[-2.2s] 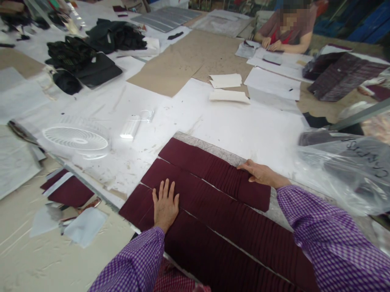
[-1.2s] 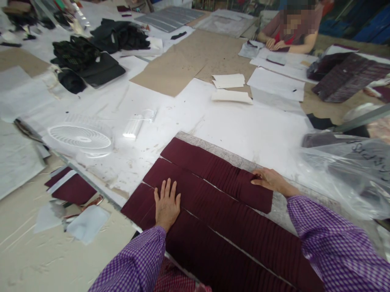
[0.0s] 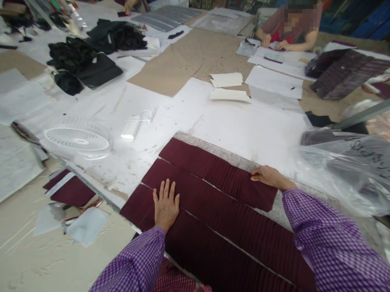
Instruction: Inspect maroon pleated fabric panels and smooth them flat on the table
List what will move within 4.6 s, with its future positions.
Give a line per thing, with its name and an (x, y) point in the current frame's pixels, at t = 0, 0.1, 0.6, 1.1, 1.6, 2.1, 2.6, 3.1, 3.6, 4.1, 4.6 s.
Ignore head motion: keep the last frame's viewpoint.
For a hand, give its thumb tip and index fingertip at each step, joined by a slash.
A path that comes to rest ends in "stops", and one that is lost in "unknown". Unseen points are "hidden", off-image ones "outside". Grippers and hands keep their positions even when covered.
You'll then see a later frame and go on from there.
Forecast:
right hand: (250, 177)/(252, 178) (250, 178)/(253, 179) (250, 178)/(253, 179) (249, 178)/(255, 181) (250, 178)/(256, 181) (250, 177)/(254, 179) (250, 178)/(254, 179) (251, 178)/(254, 179) (253, 177)/(252, 171) (254, 177)/(242, 173) (253, 179)/(251, 175)

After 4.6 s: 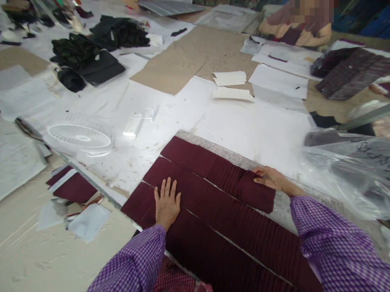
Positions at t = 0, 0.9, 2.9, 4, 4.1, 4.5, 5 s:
right hand: (255, 179)/(254, 175) (258, 182)/(263, 185) (262, 181)/(264, 175) (251, 178)/(253, 179) (251, 180)/(253, 180) (262, 184)/(262, 179) (266, 185)/(266, 185)

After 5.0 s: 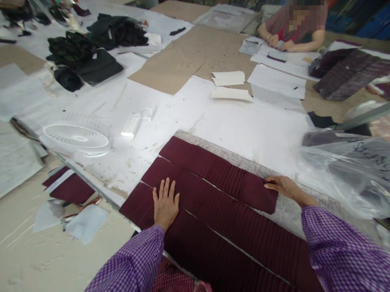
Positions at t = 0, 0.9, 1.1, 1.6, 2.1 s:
right hand: (264, 185)/(265, 185) (267, 184)/(267, 177) (256, 188)/(256, 182) (254, 191)/(253, 186) (224, 177)/(232, 166)

